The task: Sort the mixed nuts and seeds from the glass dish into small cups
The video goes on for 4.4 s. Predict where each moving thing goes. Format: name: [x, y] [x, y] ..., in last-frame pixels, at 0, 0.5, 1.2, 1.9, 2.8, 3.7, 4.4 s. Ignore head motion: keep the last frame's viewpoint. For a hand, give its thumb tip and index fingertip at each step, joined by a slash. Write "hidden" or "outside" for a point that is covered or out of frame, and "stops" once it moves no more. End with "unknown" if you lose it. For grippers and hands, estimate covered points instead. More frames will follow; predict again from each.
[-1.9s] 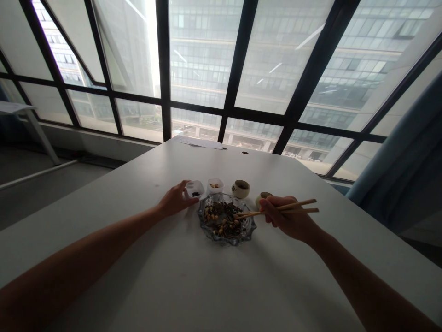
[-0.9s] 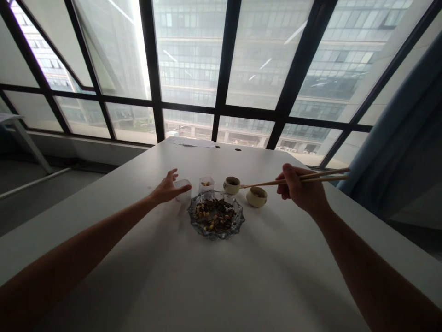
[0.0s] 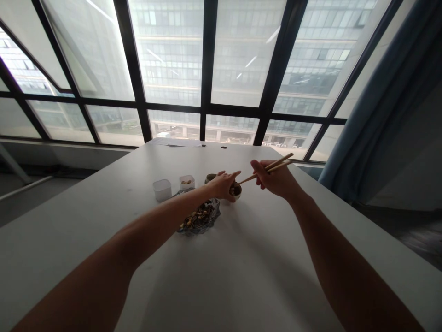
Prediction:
pair of wooden chopsticks: [266, 171] [269, 170] [232, 191] [232, 190] [229, 190] [194, 187] [186, 198]
round cream ceramic cup: [235, 191] [224, 187] stops
left hand: [235, 201]/[241, 171] [223, 190]/[227, 177] [165, 187]/[161, 178] [168, 190]/[161, 179] [166, 195]/[162, 179] [168, 197]/[164, 180] [169, 198]/[165, 180]
right hand: [249, 159]/[255, 176] [253, 154]/[252, 175] [217, 188]/[225, 200] [220, 182]/[226, 195] [232, 176]/[230, 190] [179, 183]/[184, 190] [169, 194]/[176, 199]

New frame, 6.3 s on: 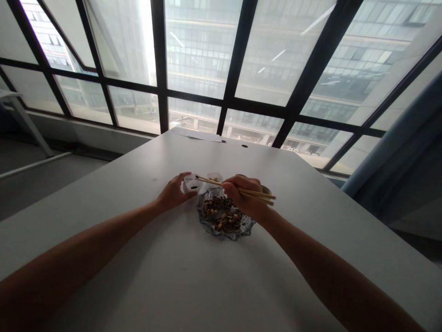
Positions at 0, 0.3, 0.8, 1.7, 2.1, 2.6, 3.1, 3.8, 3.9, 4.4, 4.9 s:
pair of wooden chopsticks: [235, 189] [234, 187] [266, 203] [274, 204] [282, 205] [296, 206] [305, 202] [294, 204] [298, 201] [285, 215] [280, 216]
left hand: [196, 192]/[191, 174] [197, 192]/[192, 174] [196, 192]/[192, 174] [195, 189]/[188, 172] [193, 186]/[182, 170] [227, 179]/[223, 161] [244, 192]/[238, 179] [246, 192]/[245, 173] [246, 191]/[242, 173] [242, 189]/[231, 178] [216, 176]/[211, 166]
right hand: [223, 183]/[223, 190] [222, 181]/[222, 191] [249, 194]/[254, 210] [267, 191]/[260, 203] [293, 192]/[275, 201] [299, 193]/[282, 201] [316, 188]/[294, 196] [289, 193]/[281, 196] [299, 191]/[286, 196] [270, 205]/[268, 218] [266, 208]/[263, 217]

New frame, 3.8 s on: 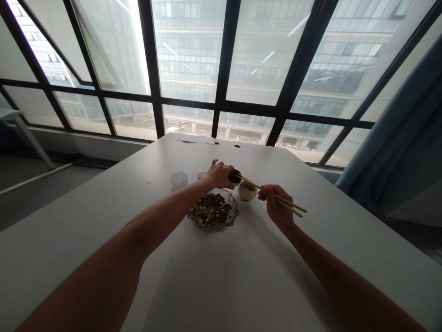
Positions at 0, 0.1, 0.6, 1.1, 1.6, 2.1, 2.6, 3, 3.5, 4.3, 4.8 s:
pair of wooden chopsticks: [271, 195] [274, 192] [261, 204] [257, 206] [259, 200] [263, 204] [260, 179] [241, 195] [234, 199] [239, 195] [250, 185]
cream ceramic cup with dark motif: [233, 177] [233, 177] [226, 180] stops
left hand: [234, 188]/[233, 170] [234, 188]/[230, 171] [231, 186]/[221, 176] [204, 175]/[200, 166] [185, 187]/[175, 170] stops
right hand: [265, 185]/[262, 189] [273, 183]/[265, 188] [248, 197]/[248, 209] [244, 199]/[245, 208] [260, 185]/[254, 198] [258, 195]/[253, 199] [253, 168]/[250, 178] [230, 182]/[235, 200] [225, 187]/[228, 202] [226, 186]/[231, 201] [245, 171]/[244, 184]

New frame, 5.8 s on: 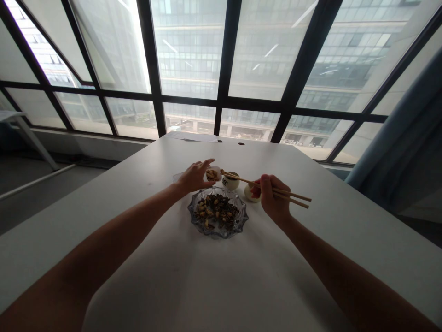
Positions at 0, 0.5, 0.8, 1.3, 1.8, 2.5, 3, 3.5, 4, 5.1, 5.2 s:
pair of wooden chopsticks: [266, 188] [271, 186] [264, 191] [262, 193] [269, 182] [218, 194] [246, 182] [257, 199] [269, 189] [246, 192] [245, 199]
clear plastic cup of dark seeds: [178, 178] [178, 178] [178, 178] [178, 178] [180, 182] [180, 182] [179, 183] [181, 184] stops
left hand: [214, 183]/[215, 161] [215, 182]/[212, 161] [213, 179]/[207, 164] [184, 184]/[173, 171] [185, 189]/[177, 173] [186, 191]/[181, 175] stops
right hand: [263, 174]/[256, 186] [264, 171]/[256, 186] [248, 182]/[252, 196] [246, 184]/[250, 199] [268, 164]/[263, 182] [206, 193]/[209, 195] [239, 169]/[236, 182] [241, 192]/[248, 206] [256, 174]/[257, 191] [235, 177]/[231, 194] [235, 182]/[236, 202]

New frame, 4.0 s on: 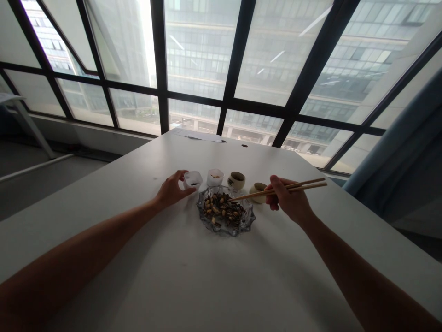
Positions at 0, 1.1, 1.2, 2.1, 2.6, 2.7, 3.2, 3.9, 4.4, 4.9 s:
pair of wooden chopsticks: [280, 190] [259, 191] [258, 198] [272, 193] [257, 199] [264, 194] [263, 196] [269, 187] [286, 181] [299, 178]
left hand: [194, 189]/[187, 172] [193, 190]/[189, 174] [193, 189]/[188, 174] [193, 189]/[187, 173] [193, 189]/[187, 173] [193, 189]/[187, 173] [194, 189]/[187, 173] [193, 188]/[187, 173] [190, 184]/[181, 169] [237, 184]/[235, 164]
right hand: [269, 174]/[267, 191] [250, 176]/[242, 192] [250, 181]/[247, 201] [258, 178]/[262, 199] [246, 185]/[249, 203] [247, 184]/[250, 200] [250, 185]/[252, 201] [267, 168]/[263, 186] [287, 161]/[275, 180] [297, 162]/[284, 177]

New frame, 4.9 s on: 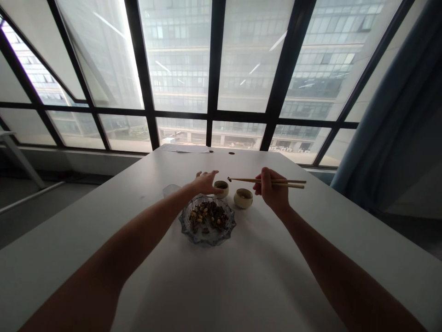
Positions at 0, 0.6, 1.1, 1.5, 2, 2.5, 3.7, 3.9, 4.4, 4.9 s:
pair of wooden chopsticks: [268, 182] [257, 188] [251, 192] [248, 193] [257, 187] [234, 202] [244, 199] [242, 198] [238, 200] [245, 198]
left hand: [222, 193]/[219, 174] [225, 195]/[228, 169] [226, 196]/[223, 174] [197, 184]/[193, 175] [178, 198]/[167, 184] stops
right hand: [262, 168]/[257, 182] [246, 179]/[248, 191] [242, 179]/[241, 195] [238, 182]/[240, 196] [250, 176]/[249, 187] [223, 195]/[227, 206] [231, 187]/[237, 203] [231, 185]/[236, 201] [227, 188]/[232, 203] [231, 190]/[238, 205]

